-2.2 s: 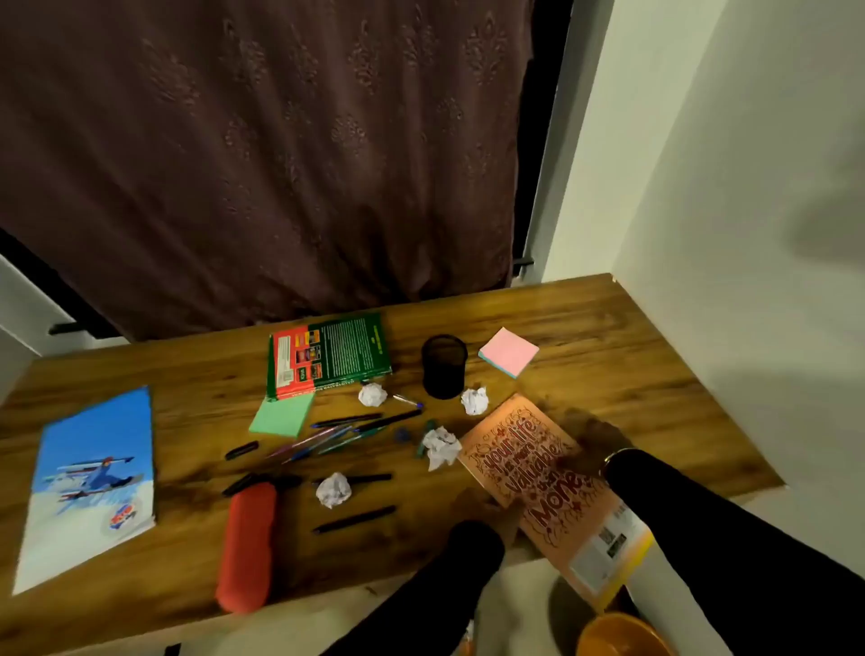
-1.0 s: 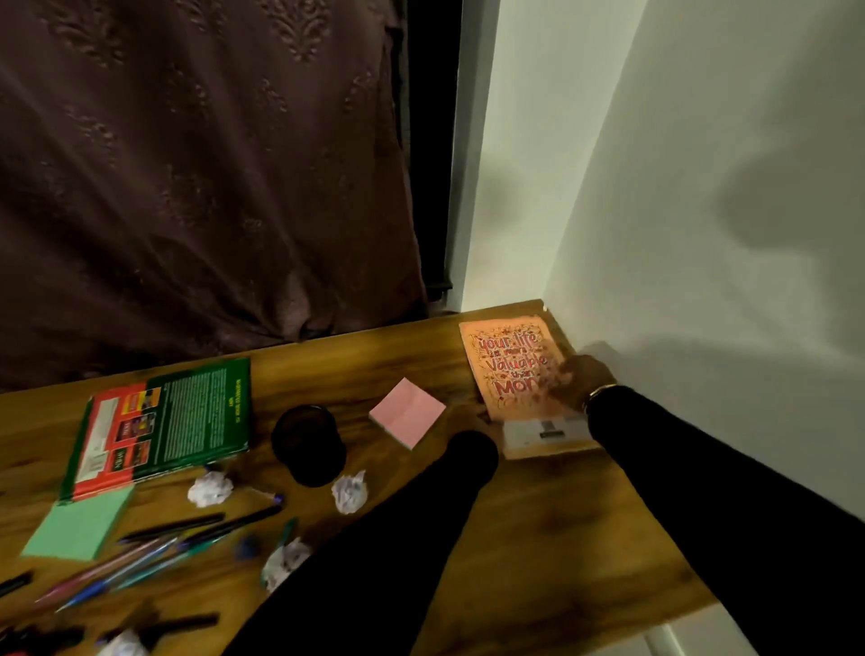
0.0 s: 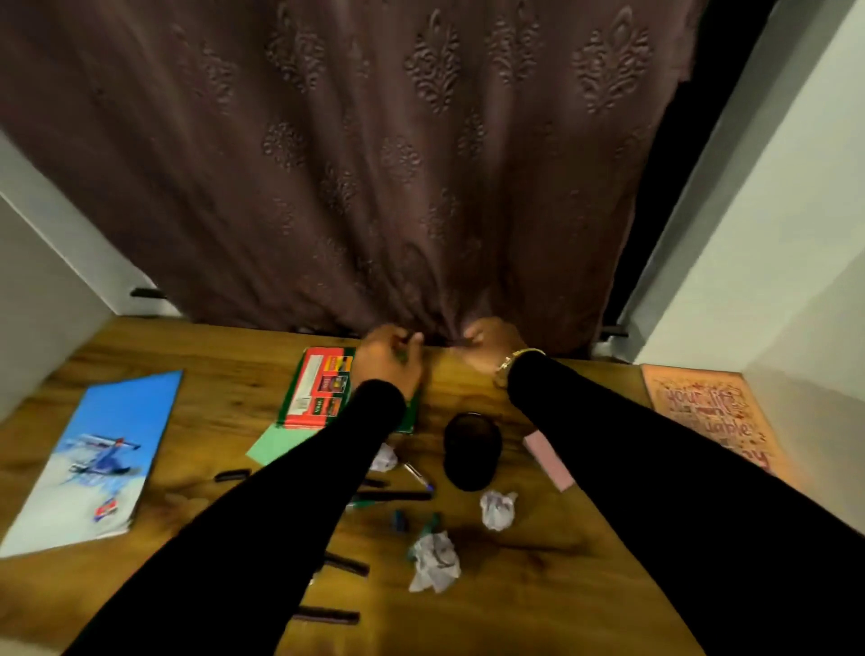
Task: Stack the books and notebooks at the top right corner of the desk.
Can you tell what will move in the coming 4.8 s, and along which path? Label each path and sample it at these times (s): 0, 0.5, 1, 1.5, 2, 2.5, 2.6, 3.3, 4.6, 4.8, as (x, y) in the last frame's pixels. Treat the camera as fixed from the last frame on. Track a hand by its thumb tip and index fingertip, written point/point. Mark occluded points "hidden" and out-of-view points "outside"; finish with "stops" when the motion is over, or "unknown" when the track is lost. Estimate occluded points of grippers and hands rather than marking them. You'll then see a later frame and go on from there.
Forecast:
green and red book: (338, 390) (354, 387) (360, 360) (657, 420) (748, 440) (751, 431) (696, 416) stops
blue and white skier notebook: (97, 460) (97, 460) (97, 460) (97, 460) (97, 460) (97, 460) (97, 460) (113, 453) (327, 376) (463, 377)
left hand: (419, 336)/(406, 344) (346, 378)/(295, 379) (320, 332)/(298, 357) (588, 373)/(548, 372) (699, 457)/(681, 442) (689, 405)/(674, 382) (644, 356)/(622, 337) (127, 403)/(93, 412) (241, 347)/(248, 369) (382, 344)/(379, 354)
right hand: (448, 353)/(465, 350) (380, 372)/(405, 365) (408, 347)/(424, 351) (725, 447)/(717, 451) (732, 488)/(730, 491) (698, 420)/(724, 434) (646, 357)/(664, 365) (114, 408)/(171, 412) (334, 360)/(344, 349) (477, 362)/(481, 354)

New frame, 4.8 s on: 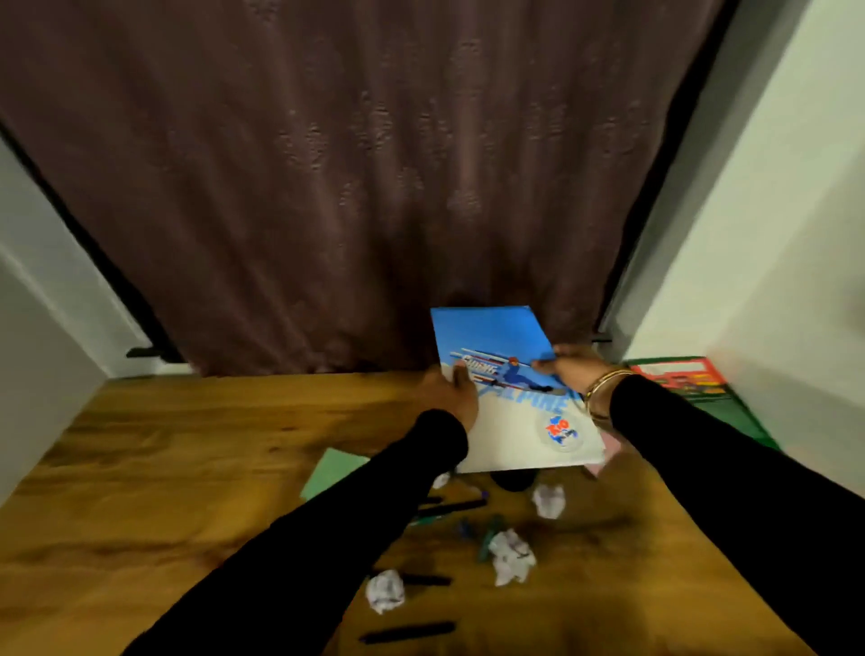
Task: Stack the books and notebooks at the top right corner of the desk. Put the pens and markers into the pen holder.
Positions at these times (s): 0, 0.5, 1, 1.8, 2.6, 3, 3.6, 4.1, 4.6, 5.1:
blue and white skier notebook: (514, 387) (722, 418) (713, 418) stops
black marker: (412, 496) (412, 496) (412, 496) (412, 496) (386, 489) (385, 473) (393, 449) (386, 451) (388, 460) (385, 463)
black marker cap: (297, 515) (297, 515) hidden hidden (299, 514) (318, 472) (360, 452) (356, 453) (361, 460) (366, 461)
left hand: (457, 363)/(445, 374) (695, 426)/(683, 421) (682, 420)/(663, 411) (482, 366)/(460, 341) (298, 520)/(285, 512) (314, 471)/(321, 460) (356, 458)/(376, 439) (361, 456)/(375, 442) (372, 464)/(383, 460) (376, 463)/(391, 456)
right hand: (531, 370)/(530, 364) (752, 403)/(757, 394) (747, 467)/(746, 449) (504, 375)/(512, 353) (394, 488)/(405, 486) (407, 479)/(401, 471) (416, 447)/(392, 440) (409, 449)/(388, 441) (385, 461)/(385, 454) (392, 446)/(400, 472)

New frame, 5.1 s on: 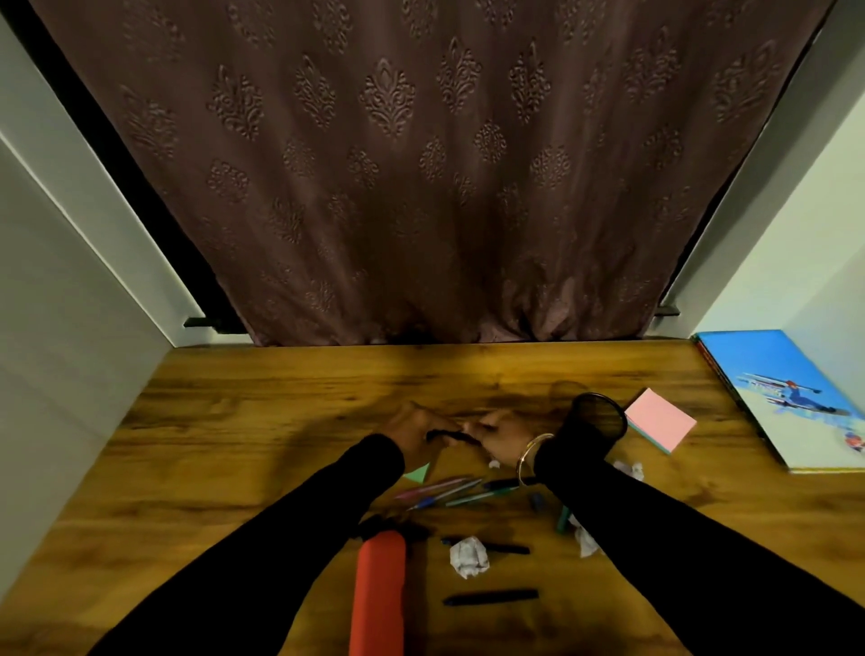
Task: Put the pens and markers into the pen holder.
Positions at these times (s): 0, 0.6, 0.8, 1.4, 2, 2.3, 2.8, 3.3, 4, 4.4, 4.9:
black marker: (459, 437) (609, 398) (608, 416) (604, 403) (604, 403) (604, 403) (604, 403) (604, 403) (604, 403) hidden hidden
black marker: (504, 483) (504, 483) (504, 483) (508, 483) (505, 431) (499, 448) (488, 462) (480, 440) (472, 451) (603, 386) (610, 414)
black marker cap: hidden hidden hidden hidden hidden (374, 524) (374, 497) (433, 441) (447, 446) (581, 390) hidden
left hand: (450, 436)/(464, 429) (436, 471)/(426, 457) (442, 476)/(433, 465) (445, 478)/(445, 468) (411, 461)/(417, 453) (366, 533)/(357, 517) (372, 501)/(376, 495) (432, 451)/(446, 440) (448, 454)/(459, 448) (434, 469)/(429, 427) (418, 501)/(416, 483)
right hand: (466, 419)/(476, 446) (619, 391)/(628, 391) (614, 412)/(624, 406) (524, 480)/(519, 470) (522, 447)/(523, 438) (503, 460)/(507, 457) (504, 476)/(503, 466) (516, 451)/(491, 430) (493, 455)/(473, 448) (618, 395)/(607, 383) (623, 407)/(614, 400)

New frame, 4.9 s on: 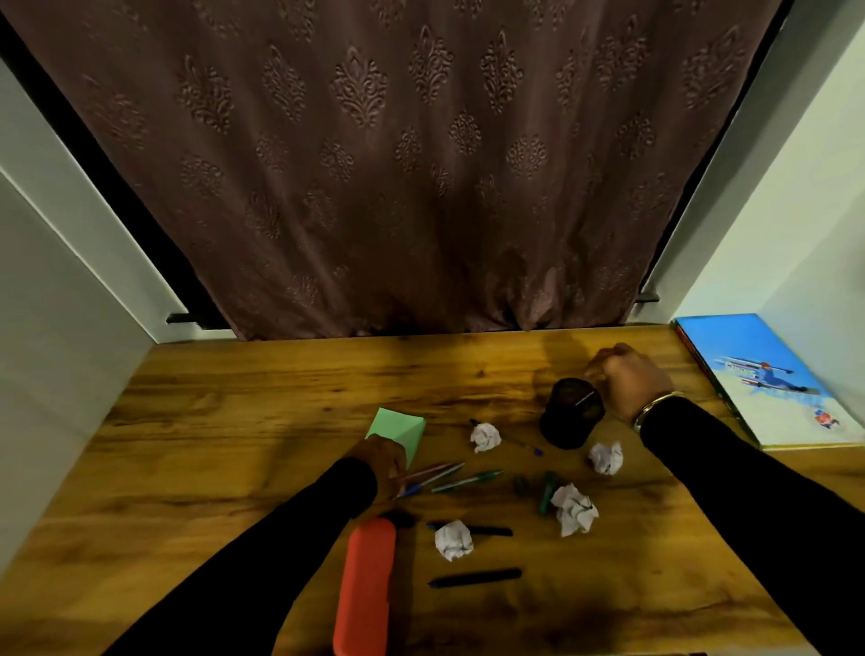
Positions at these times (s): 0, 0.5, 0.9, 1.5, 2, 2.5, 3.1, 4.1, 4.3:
black marker: (476, 530) (475, 528) (464, 490) (474, 440) (459, 425) (452, 434) (452, 437) (586, 394) hidden
black marker cap: (363, 504) (363, 504) (358, 508) (384, 434) (416, 429) (412, 436) (430, 436) hidden hidden
left hand: (402, 488)/(401, 471) (375, 484)/(368, 476) (369, 514)/(357, 499) (383, 447)/(391, 438) (419, 436)/(423, 430) (419, 442)/(426, 435) (432, 448)/(447, 431) (426, 467)/(423, 430) (398, 466)/(411, 445)
right hand: (601, 390)/(593, 384) (473, 533)/(481, 535) (489, 496)/(479, 479) (507, 451)/(474, 431) (497, 429)/(461, 414) (487, 440)/(456, 428) (478, 439)/(463, 435) (603, 395)/(592, 385) (580, 399)/(573, 385)

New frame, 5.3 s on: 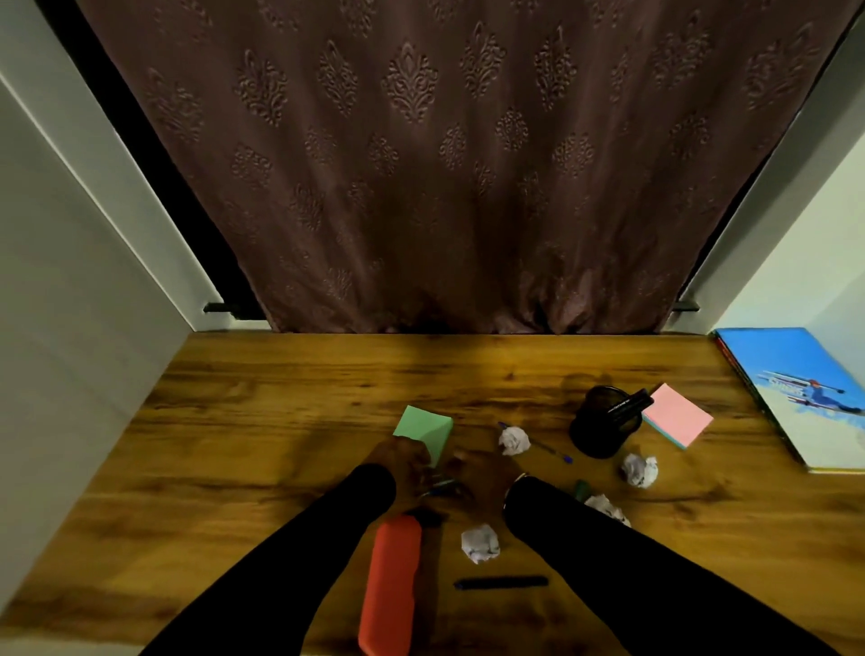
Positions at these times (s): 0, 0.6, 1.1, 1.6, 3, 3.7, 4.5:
bunch of colored pens: (443, 484) (439, 474) (442, 463) (492, 451) (497, 441) (561, 435) (621, 378)
left hand: (424, 483)/(426, 461) (394, 466)/(396, 466) (407, 466)/(414, 454) (466, 450)/(474, 447) (490, 437)/(491, 432) (563, 390)/(576, 402) (496, 472)/(502, 471)
right hand: (432, 497)/(444, 483) (445, 480)/(451, 452) (440, 487)/(446, 465) (513, 451)/(498, 442) (514, 447)/(502, 437) (537, 435)/(539, 430) (596, 367)/(610, 373)

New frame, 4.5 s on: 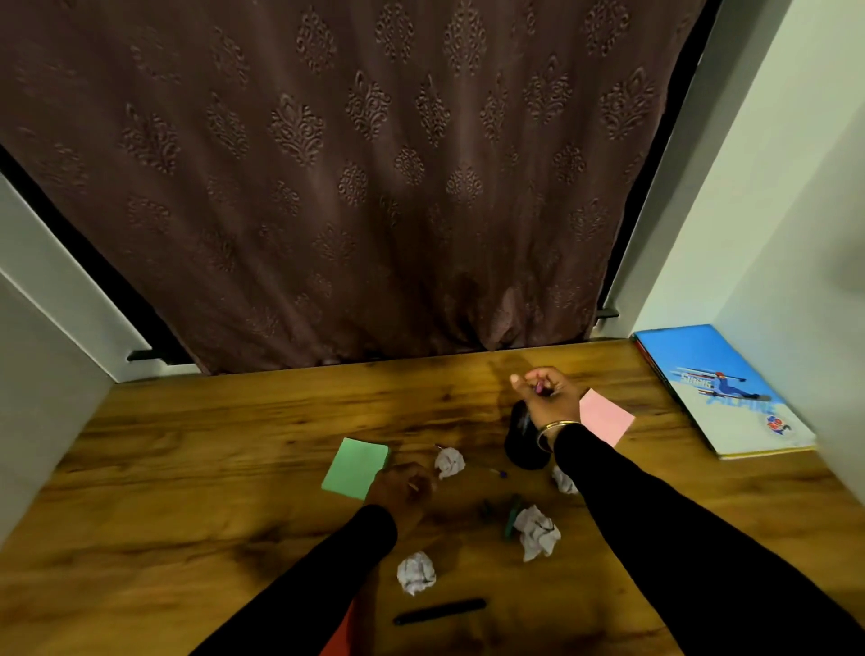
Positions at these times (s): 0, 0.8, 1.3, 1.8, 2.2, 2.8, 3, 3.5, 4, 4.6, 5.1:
black marker: (441, 611) (441, 611) (441, 611) (461, 580) (452, 500) (390, 460) (393, 465) (336, 473) (347, 463) (376, 439) (375, 437)
black marker cap: (364, 554) (364, 554) (364, 554) (364, 554) (364, 554) (364, 554) (364, 554) (364, 554) (400, 492) (421, 476) (441, 460)
bunch of colored pens: (539, 390) (532, 412) stops
clear pen with blue cap: (480, 463) (474, 460) (482, 428) (489, 480) (509, 455) (561, 388) (546, 398) (542, 410) stops
left hand: (430, 496)/(435, 495) (411, 499)/(420, 496) (453, 560)/(448, 543) (473, 582)/(470, 546) (446, 463)/(450, 471) (388, 454)/(397, 471) (393, 460)/(400, 479) (328, 445)/(345, 460) (338, 435)/(366, 450) (356, 413)/(375, 419) (356, 413)/(373, 420)
right hand: (517, 381)/(529, 386) (475, 451)/(477, 451) (481, 437)/(490, 442) (490, 484)/(496, 494) (512, 472)/(517, 478) (555, 375)/(559, 411) (541, 382)/(554, 400) (394, 563)/(400, 559) (414, 497)/(404, 499) (436, 482)/(418, 470) (434, 471)/(427, 465)

